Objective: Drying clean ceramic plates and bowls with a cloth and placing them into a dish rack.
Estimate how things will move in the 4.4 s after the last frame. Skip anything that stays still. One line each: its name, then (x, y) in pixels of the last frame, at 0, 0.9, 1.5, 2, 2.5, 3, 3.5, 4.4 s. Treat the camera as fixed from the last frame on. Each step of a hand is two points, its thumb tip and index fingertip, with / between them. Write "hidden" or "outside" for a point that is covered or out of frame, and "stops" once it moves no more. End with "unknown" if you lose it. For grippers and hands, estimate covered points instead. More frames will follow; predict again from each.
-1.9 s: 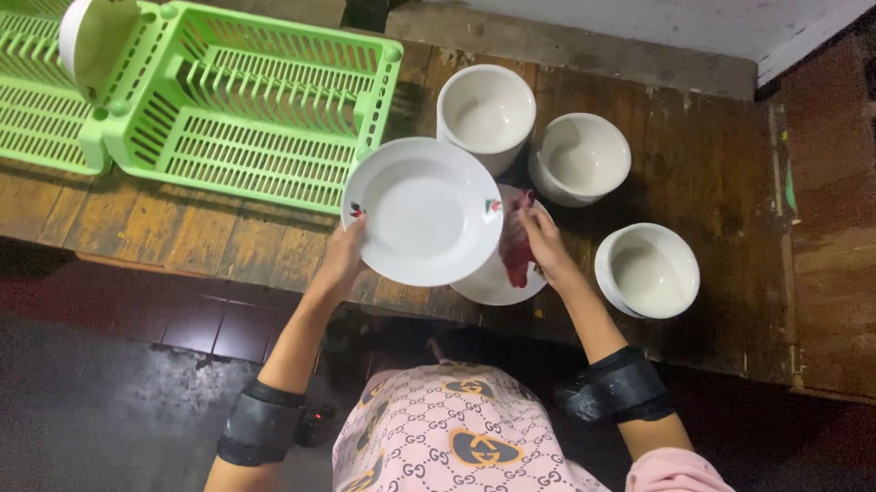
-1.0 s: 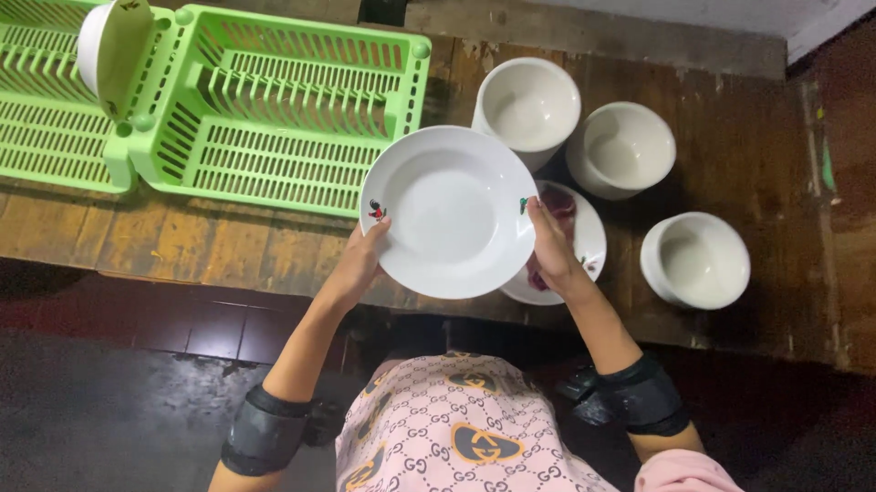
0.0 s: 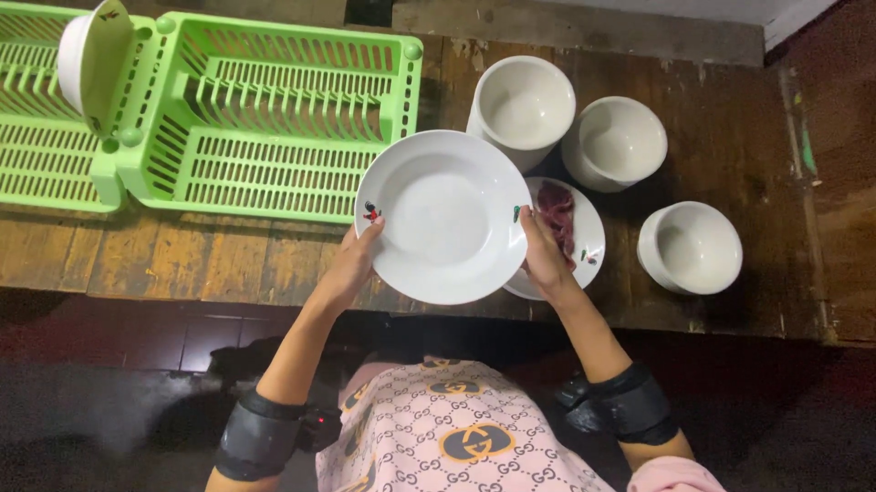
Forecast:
white deep plate with flower motif: (443, 217) (389, 214) (344, 214) (294, 214) (281, 218) (230, 214) (159, 213) (87, 220)
left hand: (379, 222)/(384, 211) (319, 206)/(331, 195) (272, 206)/(294, 199) (218, 206)/(244, 198) (207, 217)/(229, 204) (159, 215)/(187, 208) (78, 205)/(114, 197) (5, 223)/(44, 210)
right hand: (527, 208)/(502, 203) (469, 208)/(455, 199) (417, 203)/(405, 196) (368, 205)/(364, 198) (347, 206)/(347, 199) (290, 199)/(293, 193) (223, 207)/(235, 202) (147, 199)/(166, 194)

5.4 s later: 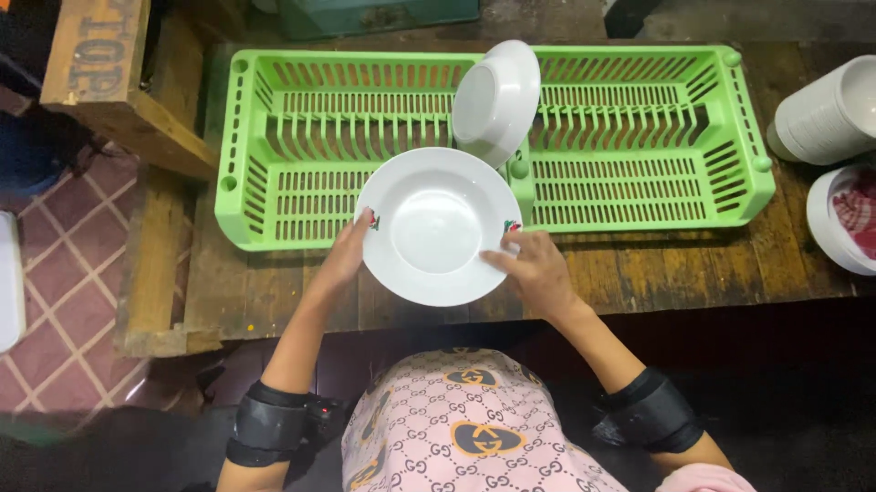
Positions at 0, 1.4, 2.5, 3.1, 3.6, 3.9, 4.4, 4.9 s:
white deep plate with flower motif: (438, 227) (469, 97) (471, 108) stops
left hand: (366, 209)/(386, 213) (354, 71)/(378, 81) (342, 211)/(366, 205) (438, 256)/(449, 245) (547, 277)/(541, 260) (562, 275)/(552, 259) (572, 273)/(566, 259) (717, 285)/(697, 267)
right hand: (507, 265)/(489, 254) (476, 112)/(518, 67) (552, 235)/(544, 217) (638, 264)/(621, 243) (741, 272)/(715, 253) (754, 274)/(727, 252) (768, 280)/(746, 257) outside/(871, 257)

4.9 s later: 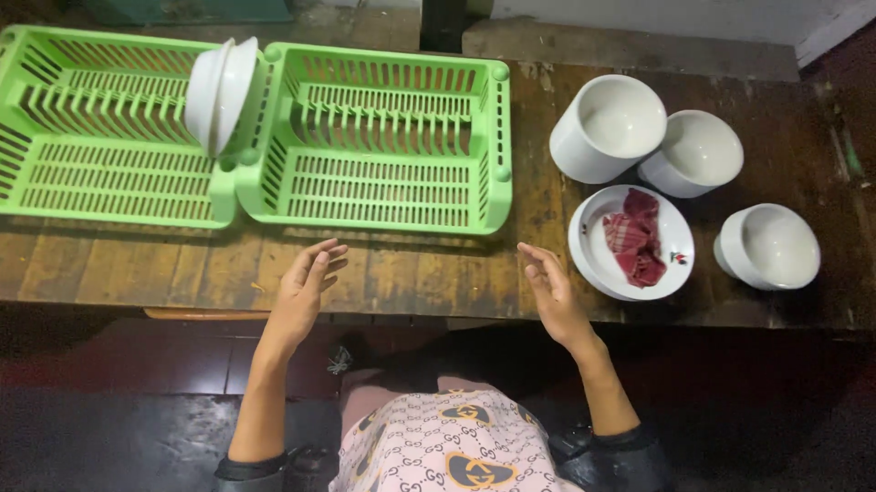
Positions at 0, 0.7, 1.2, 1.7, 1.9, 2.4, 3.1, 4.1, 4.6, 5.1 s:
white deep plate with flower motif: (635, 242) (635, 242) (635, 242) (635, 242) (635, 242) (625, 243) (638, 243) (657, 248) (647, 236) (682, 249)
red checked cloth: (634, 238) (634, 238) (634, 238) (634, 238) (634, 238) (634, 238) (633, 245) (674, 210) (683, 234) (655, 191)
left hand: (324, 256)/(336, 243) (368, 246)/(379, 233) (425, 238)/(431, 224) (592, 255)/(589, 246) (575, 254)/(566, 253) (565, 248)/(560, 253) (594, 250)/(589, 244) (606, 240)/(607, 249) (595, 227)/(591, 228) (625, 225)/(624, 227)
right hand: (529, 269)/(520, 249) (562, 266)/(554, 244) (614, 264)/(603, 240) (741, 259)/(721, 243) (718, 256)/(699, 244) (694, 248)/(674, 244) (655, 261)/(653, 240) (676, 244)/(684, 210) (681, 268)/(675, 246) (656, 236)/(655, 197)

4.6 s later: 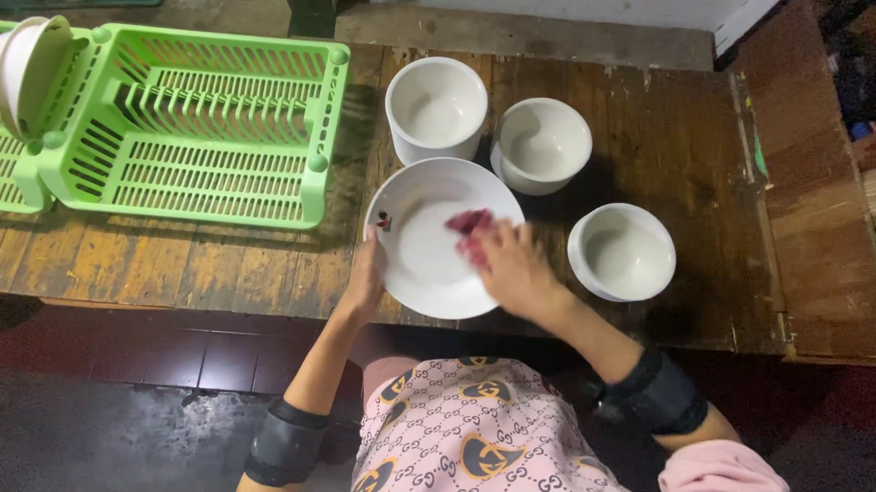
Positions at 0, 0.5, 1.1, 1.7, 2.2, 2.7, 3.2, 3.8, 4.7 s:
white deep plate with flower motif: (445, 238) (480, 252) (470, 240) (469, 239) (449, 237) (441, 228) (457, 244) (474, 265) (469, 248)
red checked cloth: (472, 235) (448, 189) (421, 204) (426, 222) (456, 204) (460, 248) (441, 281) (416, 229) (426, 228)
left hand: (370, 229)/(398, 230) (401, 226)/(432, 228) (394, 225)/(419, 226) (391, 223)/(424, 241) (375, 222)/(395, 230) (362, 214)/(387, 218) (378, 227)/(407, 235) (396, 233)/(436, 234) (398, 223)/(425, 220)
right hand: (465, 273)/(466, 248) (448, 238)/(443, 196) (431, 235)/(431, 193) (424, 249)/(427, 225) (461, 236)/(462, 215) (467, 285)/(452, 259) (449, 301)/(428, 274) (428, 264)/(408, 219) (429, 254)/(440, 207)

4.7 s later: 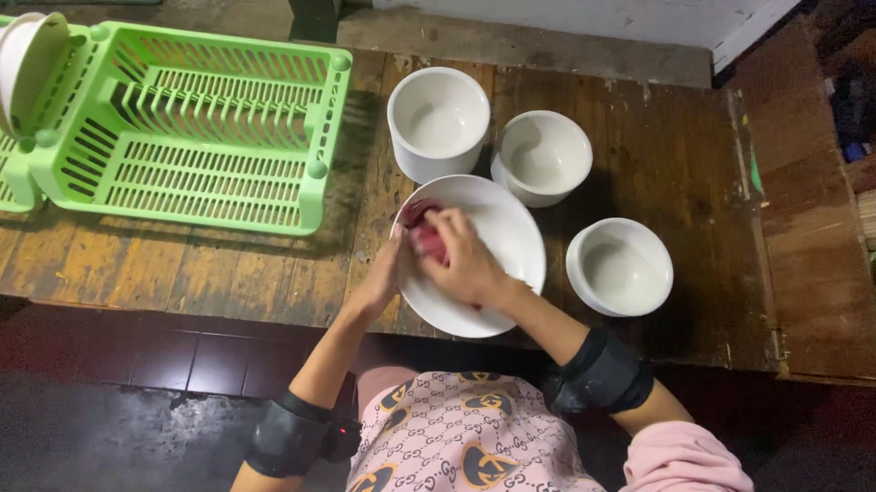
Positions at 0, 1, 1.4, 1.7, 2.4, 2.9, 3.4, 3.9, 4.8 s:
white deep plate with flower motif: (468, 256) (451, 240) (437, 262) (445, 259) (452, 256) (454, 237) (446, 229) (443, 229) (469, 269)
red checked cloth: (426, 234) (425, 286) (509, 311) (549, 245) (461, 196) (482, 174) (479, 184) (477, 196) (458, 215)
left hand: (397, 227)/(424, 225) (374, 208)/(402, 214) (386, 207)/(390, 189) (381, 234)/(387, 226) (393, 235)/(437, 245) (382, 215)/(412, 255) (371, 206)/(408, 212) (371, 206)/(408, 213) (401, 216)/(439, 222)
right hand: (428, 259)/(440, 213) (419, 345)/(422, 276) (480, 332)/(470, 279) (528, 270)/(540, 251) (457, 229)/(462, 218) (484, 193)/(489, 180) (483, 204)/(488, 190) (481, 217)/(485, 204) (471, 236)/(476, 222)

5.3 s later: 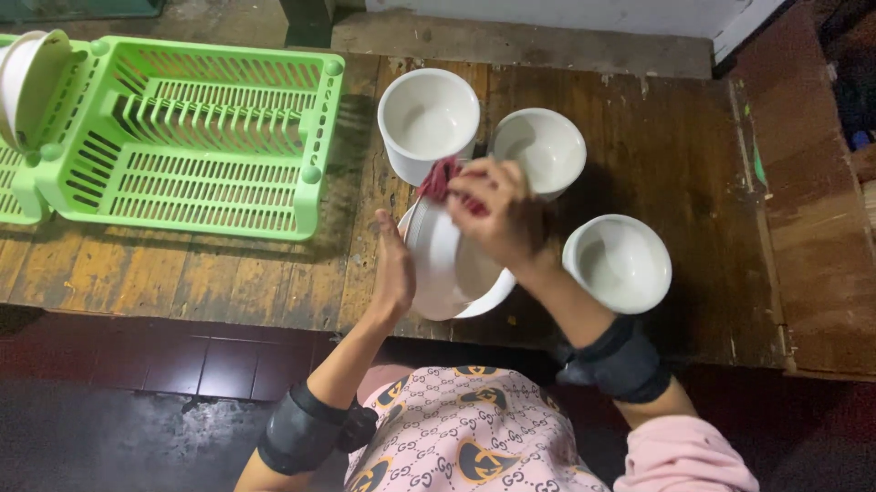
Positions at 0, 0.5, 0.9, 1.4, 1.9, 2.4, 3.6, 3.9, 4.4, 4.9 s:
white deep plate with flower motif: (454, 253) (418, 165) (434, 202) (433, 230) (435, 224) (452, 224) (397, 252) (358, 250) (314, 259) (323, 259)
red checked cloth: (445, 182) (448, 242) (508, 175) (424, 214) (519, 243) (540, 244) (478, 242) stops
left hand: (377, 214)/(427, 212) (328, 192)/(360, 170) (352, 200)/(394, 197) (369, 220)/(410, 253) (450, 292)/(454, 268) (385, 223)/(347, 190) (318, 248)/(333, 238) (273, 240)/(292, 230) (229, 238)/(254, 228) (232, 245)/(256, 230)
right hand: (454, 201)/(455, 189) (451, 261)/(457, 254) (515, 164)/(513, 160) (423, 240)/(424, 220) (504, 182)/(491, 182) (536, 211)/(523, 199) (479, 223)/(462, 224) (442, 231)/(430, 231) (401, 251)/(389, 250) (410, 243)/(401, 241)

